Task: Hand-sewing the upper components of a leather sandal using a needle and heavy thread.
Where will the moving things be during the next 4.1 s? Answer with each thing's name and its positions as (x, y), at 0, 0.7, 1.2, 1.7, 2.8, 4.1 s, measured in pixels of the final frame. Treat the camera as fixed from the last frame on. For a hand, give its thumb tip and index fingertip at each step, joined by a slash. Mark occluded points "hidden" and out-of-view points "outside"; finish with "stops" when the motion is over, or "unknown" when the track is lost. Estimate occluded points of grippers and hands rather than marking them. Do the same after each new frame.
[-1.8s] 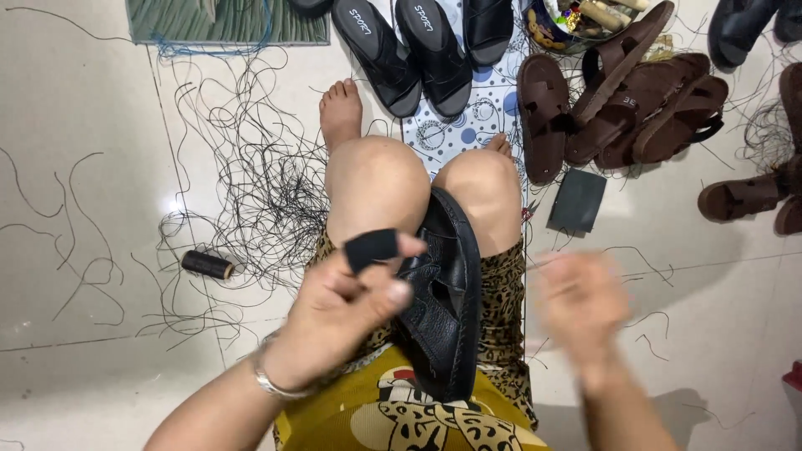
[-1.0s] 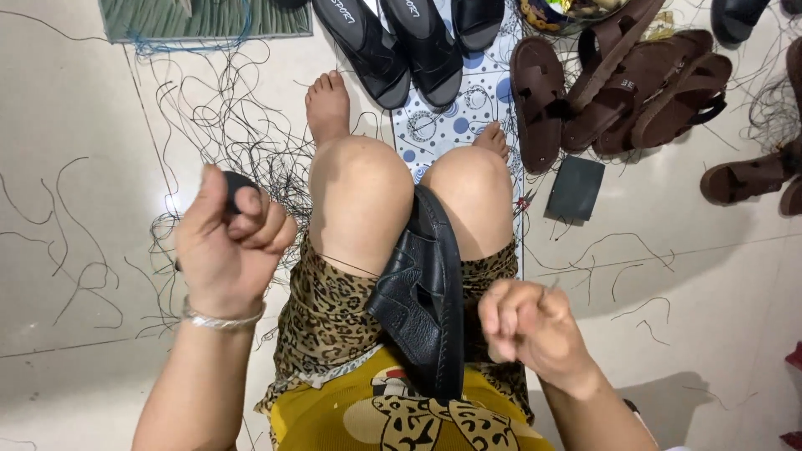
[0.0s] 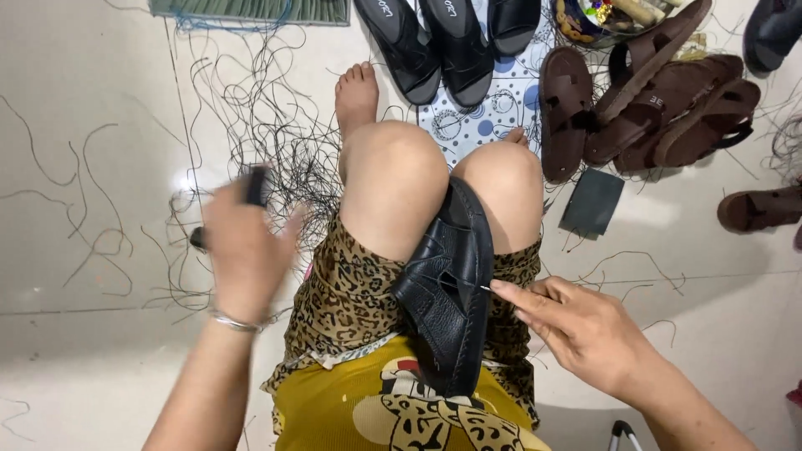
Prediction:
wooden-handled sewing awl: (526, 301) (530, 291) (526, 277) (527, 273) (521, 276) (541, 312)
black sewing thread: (461, 282) hidden hidden hidden hidden (520, 276)
left hand: (303, 215)/(272, 180) (472, 308)/(498, 221) (474, 298)/(498, 198) (471, 308)/(493, 198) (465, 354)/(462, 345) (473, 272)/(450, 282)
right hand: (528, 318)/(495, 288) (566, 317)/(519, 268) (540, 291)/(507, 262) (525, 279)/(508, 264) (525, 286)/(510, 263) (539, 269)/(533, 286)

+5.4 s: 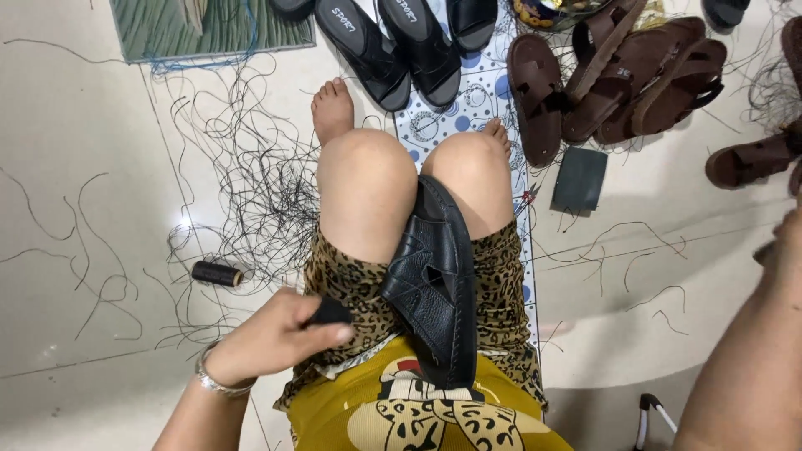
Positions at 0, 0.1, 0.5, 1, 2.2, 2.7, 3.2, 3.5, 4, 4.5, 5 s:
wooden-handled sewing awl: (769, 251) (741, 251) (533, 312) (516, 255) (484, 268) (489, 259) (476, 263) (469, 265) (594, 279) (527, 307) (497, 288)
black sewing thread: (370, 313) (367, 312) (352, 286) (332, 275) hidden hidden (444, 295) (435, 279) (431, 280) (468, 300) (463, 280)
left hand: (348, 332)/(325, 345) (339, 329)/(348, 334) (228, 243)/(263, 264) (226, 233)/(244, 258) (443, 256)/(465, 207) (432, 305)/(418, 289) (436, 314)/(442, 305) (427, 296)/(408, 251) (416, 297)/(397, 243) (410, 300)/(400, 251) (409, 299)/(409, 258)
right hand: outside/(776, 188) (766, 194)/(756, 194) (493, 314)/(477, 313) (493, 235)/(484, 250) (506, 281)/(488, 252) (498, 292)/(489, 277) (491, 278)/(486, 272) (479, 266)/(474, 261) (583, 294)/(552, 260) (492, 308)/(483, 309) (489, 282)/(482, 271)

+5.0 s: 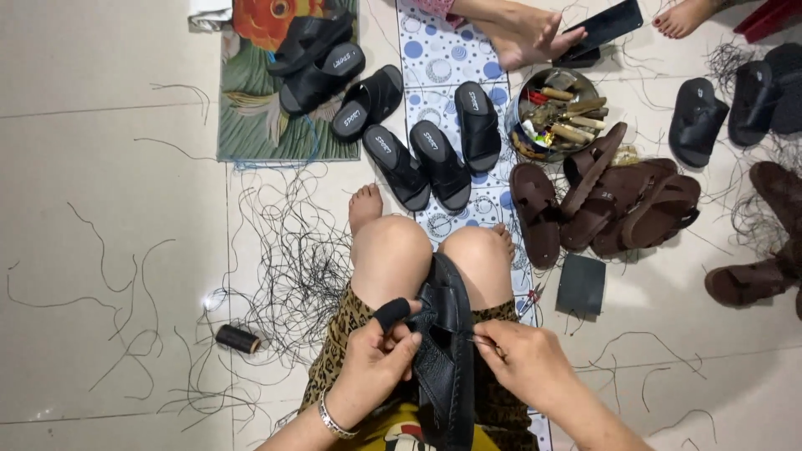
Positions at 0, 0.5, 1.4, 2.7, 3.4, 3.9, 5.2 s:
wooden-handled sewing awl: (494, 347) (497, 355) (542, 339) (503, 346) (501, 333) (504, 318) (477, 307)
black sewing thread: (464, 333) (467, 352) (388, 331) hidden hidden hidden (442, 329)
left hand: (416, 342)/(419, 307) (419, 352)/(430, 326) (377, 335)/(361, 343) (452, 370)/(452, 281) (439, 319)/(438, 298) (441, 312)/(425, 309) (435, 346)/(435, 344)
right hand: (487, 341)/(481, 330) (491, 338)/(490, 326) (514, 339)/(507, 307) (512, 363)/(474, 333) (526, 351)/(481, 322) (522, 335)/(485, 310) (483, 322)/(470, 313)

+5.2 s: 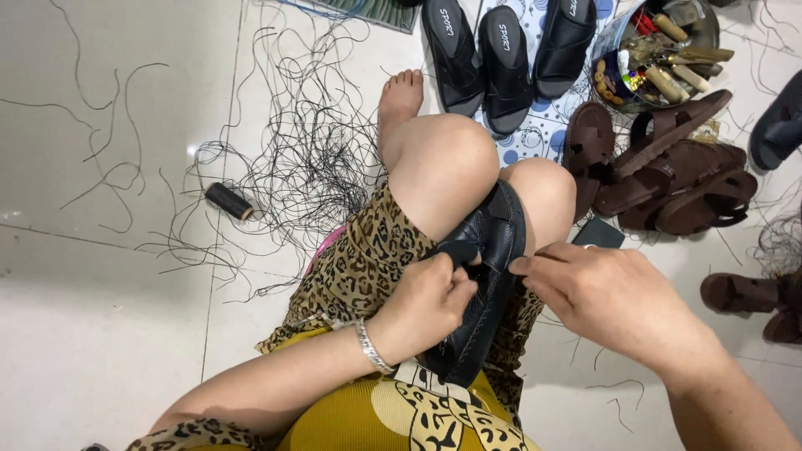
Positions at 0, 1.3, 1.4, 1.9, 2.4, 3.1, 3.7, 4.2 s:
black leather sandal: (476, 284) (480, 278) (480, 272) (494, 284) (487, 287) (484, 294) (484, 294) (495, 284)
wooden-handled sewing awl: (539, 264) (588, 306) (572, 316) (574, 264) (769, 380) (567, 328) (583, 300) (558, 286)
black sewing thread: (482, 273) hidden hidden (546, 233) (499, 236) (399, 243) hidden hidden
left hand: (470, 289)/(470, 286) (491, 267)/(492, 252) (500, 250)/(502, 246) (530, 211)/(512, 208) (471, 280)/(474, 248) (264, 174)/(289, 202) (469, 280)/(482, 197) (497, 273)/(548, 217)
right hand: (541, 283)/(527, 268) (560, 302)/(552, 306) (550, 309)/(539, 298) (557, 249)/(552, 254) outside (546, 317)/(531, 316) (578, 305)/(563, 266) (557, 303)/(524, 275)

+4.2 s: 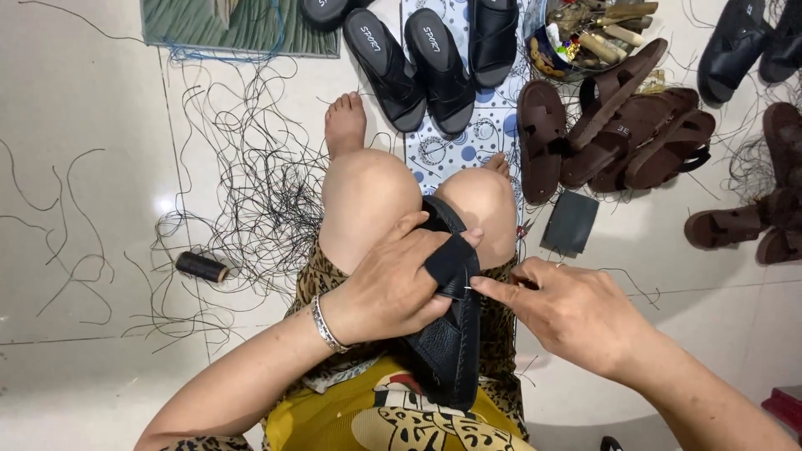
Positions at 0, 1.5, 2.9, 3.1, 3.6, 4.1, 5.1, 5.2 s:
wooden-handled sewing awl: (514, 286) (481, 269) hidden hidden hidden hidden (604, 271) (599, 288)
black sewing thread: hidden (452, 292) (486, 241) (496, 236) (495, 269) (498, 268) (507, 264) (510, 262)
left hand: (448, 290)/(478, 229) (435, 310)/(424, 287) (232, 273)/(222, 258) (293, 267)/(293, 270) (376, 327)/(380, 309) outside/(471, 409) (304, 328)/(293, 273) (351, 313)/(301, 237)
right hand: (517, 302)/(478, 282) (483, 275)/(486, 274) (775, 236)/(753, 264) (722, 249)/(717, 252) (654, 207)/(654, 204) (571, 288)/(570, 261) (606, 254)/(612, 211) (591, 281)/(585, 238)

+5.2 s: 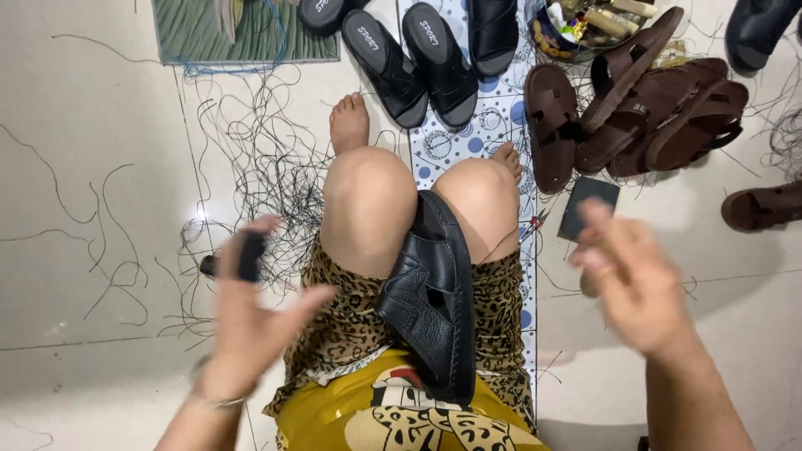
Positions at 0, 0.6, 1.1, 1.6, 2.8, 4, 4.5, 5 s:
wooden-handled sewing awl: (594, 266) (514, 288) (502, 282) (481, 279) hidden (535, 291) (499, 281) hidden
black sewing thread: (501, 244) hidden hidden hidden hidden (382, 306) (471, 278) (491, 255)
left hand: (337, 298)/(286, 226) (446, 309)/(469, 228) (452, 293)/(461, 218) (450, 298)/(447, 229) (432, 281)/(422, 289) (367, 303)/(358, 262) (352, 302)/(354, 293) (359, 321)/(374, 283)
right hand: (586, 259)/(577, 215) (520, 307)/(476, 281) (522, 306)/(477, 264) (477, 285)/(487, 275) (464, 261)/(454, 253) (531, 285)/(525, 273) (492, 259)/(488, 258) outside

